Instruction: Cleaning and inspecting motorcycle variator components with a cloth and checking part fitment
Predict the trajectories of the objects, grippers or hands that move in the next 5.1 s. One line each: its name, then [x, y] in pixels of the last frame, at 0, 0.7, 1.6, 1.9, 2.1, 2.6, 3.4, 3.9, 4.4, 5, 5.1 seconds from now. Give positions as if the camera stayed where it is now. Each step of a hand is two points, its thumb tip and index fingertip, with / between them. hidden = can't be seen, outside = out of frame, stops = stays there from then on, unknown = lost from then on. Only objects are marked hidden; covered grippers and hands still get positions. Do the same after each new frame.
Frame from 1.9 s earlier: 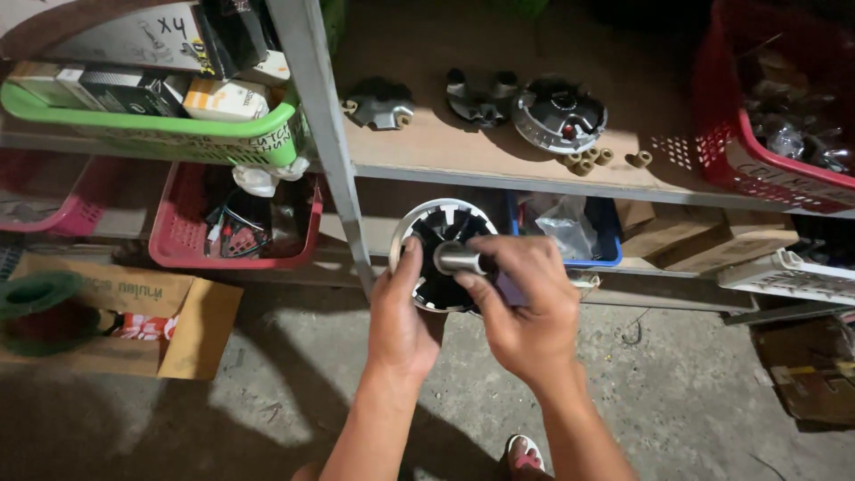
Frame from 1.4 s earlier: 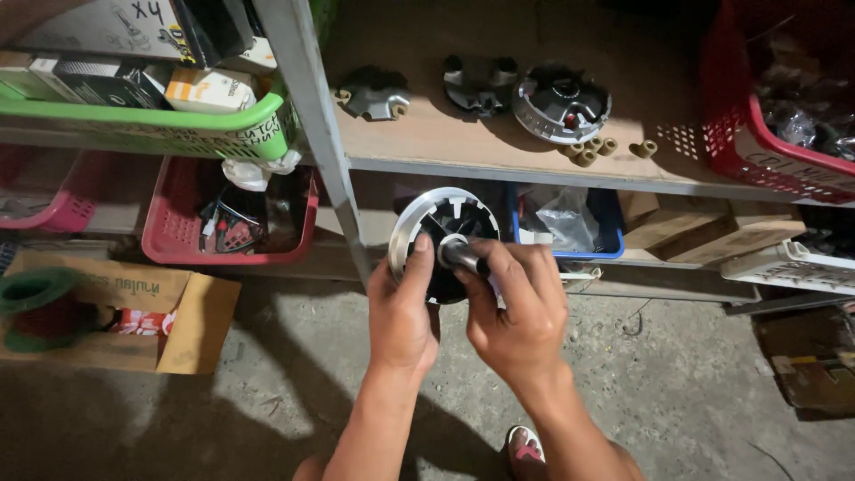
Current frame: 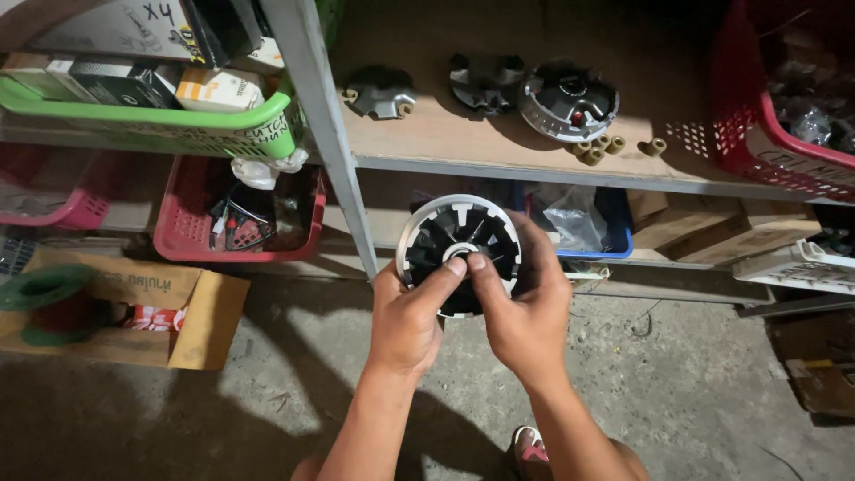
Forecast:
silver variator pulley with black interior: [458, 254] [448, 251] [426, 243] [399, 239] [388, 241] [395, 247] [447, 271] [448, 266] stops
steel bushing sleeve: [461, 258] [452, 255] [427, 243] [400, 236] [390, 238] [395, 247] hidden hidden hidden hidden hidden
grey ramp plate with tan sliders: [379, 94] [379, 94] [379, 94] [379, 94] [376, 96] [387, 101] [445, 275] [449, 275] stops
purple cloth: hidden [473, 321] [461, 308] [437, 304] [426, 307] [434, 308] [462, 346] [467, 335] [473, 324] stops
left hand: [467, 260]/[455, 246] [462, 259]/[448, 243] [432, 247]/[416, 233] [407, 240]/[388, 228] [393, 242]/[376, 232] [349, 238]/[370, 216] [408, 252]/[445, 242] [404, 251]/[442, 236] [412, 253]/[445, 245] [420, 255]/[448, 253] [416, 255]/[445, 246]
right hand: [468, 262]/[505, 215] [476, 258]/[492, 214] [501, 201]/[495, 183] [427, 142]/[427, 125] [381, 123]/[392, 80] [392, 135]/[412, 78] [475, 322]/[469, 274] [466, 318]/[475, 272] [463, 315]/[472, 277] stops

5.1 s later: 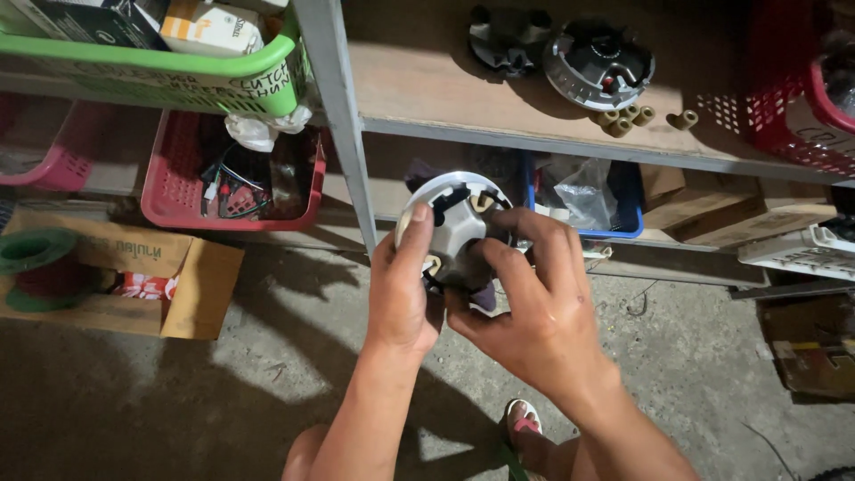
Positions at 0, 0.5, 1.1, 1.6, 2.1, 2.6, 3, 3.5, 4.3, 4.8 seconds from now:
silver variator pulley with black interior: [454, 230] [431, 231] [430, 223] [451, 229] [447, 228] [444, 222] [442, 228] [437, 226] [422, 220] [418, 219]
steel bushing sleeve: hidden [434, 229] [430, 223] [451, 228] [448, 226] [444, 220] [442, 222] [439, 223] [422, 217] [418, 215]
grey ramp plate with tan sliders: [461, 240] [470, 224] [427, 89] stops
shiny silver ramp plate: [508, 40] [508, 40] [508, 40] [491, 30] [488, 19] [582, 9] [474, 200] [484, 57] [424, 53] [424, 53]
black ramp plate: hidden hidden hidden hidden hidden [493, 19] [493, 19] [493, 19] [480, 30] outside
purple cloth: [478, 298] [447, 308] [462, 283] [480, 299] [492, 300] [500, 274] [494, 282] [496, 280] [456, 286] [447, 281]
left hand: [418, 218]/[448, 210] [383, 206]/[423, 192] [372, 203]/[407, 185] [391, 208]/[423, 192] [390, 208]/[420, 185] [386, 202]/[416, 182] [399, 193]/[419, 173] [387, 195]/[405, 183] [371, 200]/[395, 180] [365, 198]/[390, 179]
right hand: [462, 289]/[482, 245] [465, 264]/[492, 225] [464, 77]/[498, 47] [513, 78]/[507, 56] [487, 54]/[502, 37] [643, 23]/outside [528, 167]/[509, 154] [517, 62]/[508, 48] [502, 76]/[504, 57] outside

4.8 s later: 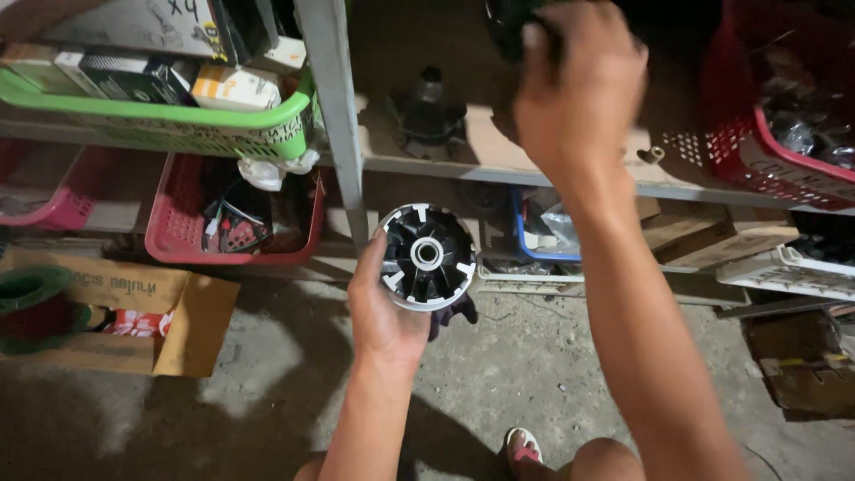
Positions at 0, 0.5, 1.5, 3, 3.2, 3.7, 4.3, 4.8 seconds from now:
silver variator pulley with black interior: [426, 257] [453, 264] [450, 262] [456, 267] stops
steel bushing sleeve: [426, 253] hidden hidden [462, 269] [463, 267] [466, 271] stops
black ramp plate: [524, 24] [462, 268] [460, 265] [563, 283] [571, 286] [569, 288] [577, 296] [575, 288]
purple cloth: [454, 313] [481, 321] hidden [460, 328] [460, 329] hidden hidden hidden
left hand: [379, 239]/[400, 220] [400, 236]/[422, 222] [408, 250]/[438, 236] [415, 250]/[455, 233] [411, 250]/[450, 234] [419, 251]/[452, 233] [424, 250]/[473, 241] [421, 251]/[456, 230]
right hand: [538, 38]/[542, 16] [501, 243]/[492, 240] [464, 294]/[474, 273] [614, 226]/[512, 232] [642, 225]/[519, 235] [616, 236]/[508, 237] [625, 243]/[523, 247] [625, 235]/[521, 229]

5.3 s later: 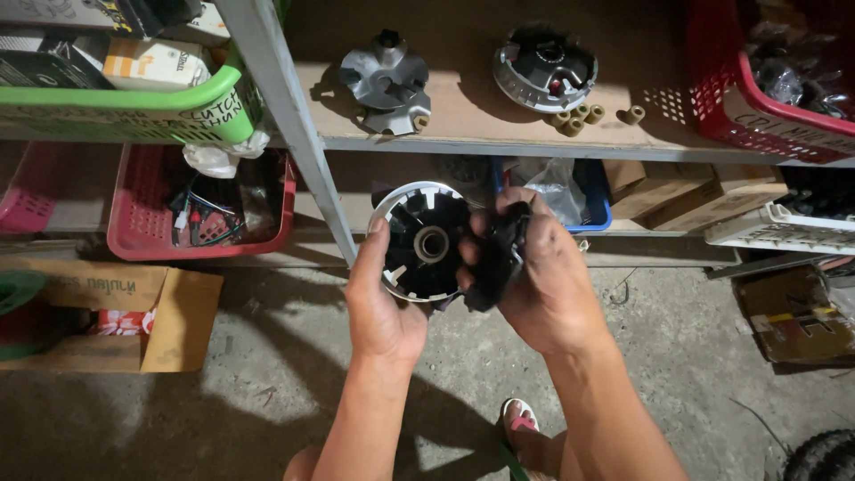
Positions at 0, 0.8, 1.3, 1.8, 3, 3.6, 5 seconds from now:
silver variator pulley with black interior: [423, 242] [416, 242] [412, 243] [414, 240] [420, 238] [417, 242] [401, 228]
steel bushing sleeve: [432, 243] [424, 244] [420, 246] hidden hidden hidden [402, 228]
black ramp plate: [498, 257] [480, 226] [472, 223] [416, 242] [415, 242] [427, 242] [483, 235]
purple cloth: [448, 302] [469, 292] [475, 293] hidden [442, 297] hidden [436, 285]
left hand: [385, 225]/[421, 200] [374, 229]/[403, 203] [373, 230]/[404, 199] [359, 230]/[386, 208] [360, 228]/[388, 207] [374, 233]/[400, 211] [344, 215]/[369, 199]
right hand: [549, 226]/[505, 202] [528, 209]/[499, 196] [530, 207]/[498, 191] [453, 275]/[419, 270] [448, 247]/[446, 211] [429, 272]/[445, 248] [491, 223]/[480, 201]

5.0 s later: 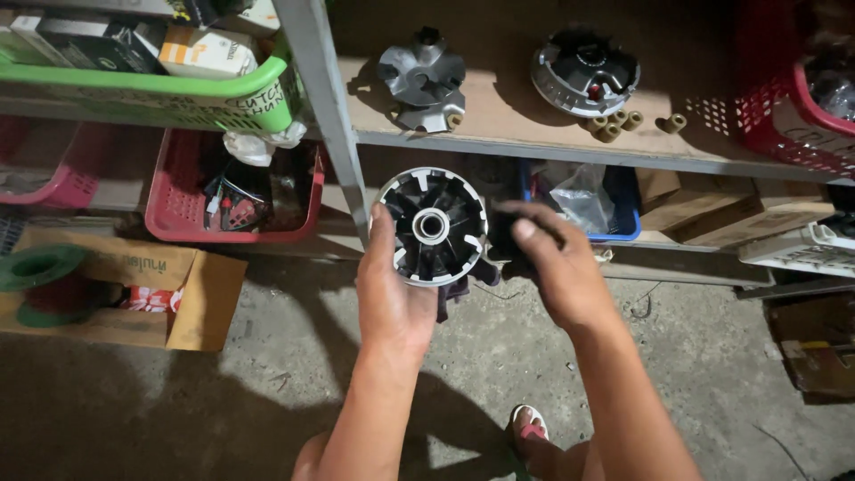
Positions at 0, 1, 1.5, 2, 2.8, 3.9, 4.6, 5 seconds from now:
silver variator pulley with black interior: [429, 226] [476, 194] [507, 100] [496, 74] [503, 91] [496, 111] stops
steel bushing sleeve: [430, 226] [479, 188] [510, 95] [498, 66] [507, 81] [505, 97] stops
black ramp plate: [510, 238] [503, 270] [509, 200] [501, 173] [524, 186] [515, 212] [501, 280] [487, 258]
purple cloth: [461, 285] [479, 285] [479, 204] [450, 214] [471, 230] [444, 233] [489, 345] [480, 345]
left hand: [375, 211]/[399, 196] [419, 194]/[442, 166] [481, 148]/[482, 129] [450, 171]/[443, 140] [489, 130]/[482, 138] [449, 202]/[440, 182] [471, 234]/[492, 245] [517, 269]/[485, 219]
right hand: [520, 226]/[508, 204] [509, 209]/[492, 216] [534, 121]/[514, 141] [524, 85]/[508, 112] [536, 91]/[520, 124] [550, 137]/[512, 165] [519, 255]/[505, 239] [531, 266]/[509, 267]

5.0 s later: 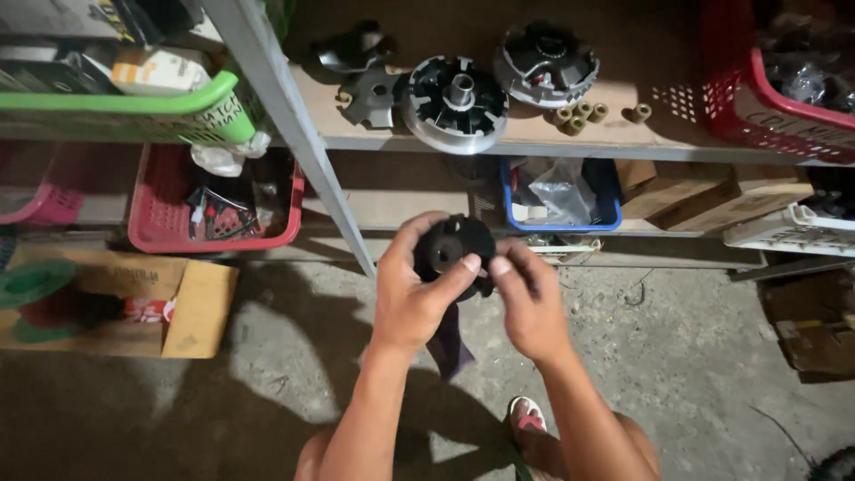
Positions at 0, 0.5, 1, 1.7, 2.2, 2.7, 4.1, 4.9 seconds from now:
black ramp plate: [454, 255] [441, 278] [402, 271] [421, 266] [427, 264] [431, 258] [436, 257] [449, 254]
purple cloth: [449, 343] [487, 266] [428, 253] [444, 322] [473, 258] [413, 326] [415, 314] [428, 316]
left hand: [482, 265]/[450, 216] [439, 227]/[437, 246] [384, 215]/[383, 245] [404, 212]/[403, 245] [413, 214]/[413, 241] [421, 214]/[419, 241] [421, 214]/[425, 237] [443, 228]/[439, 257]
right hand: [499, 261]/[479, 263] [457, 301]/[462, 326] [468, 278]/[447, 269] [452, 293]/[451, 280] [452, 293]/[449, 284] [452, 279]/[451, 286] [463, 277]/[456, 279] [469, 263]/[464, 276]

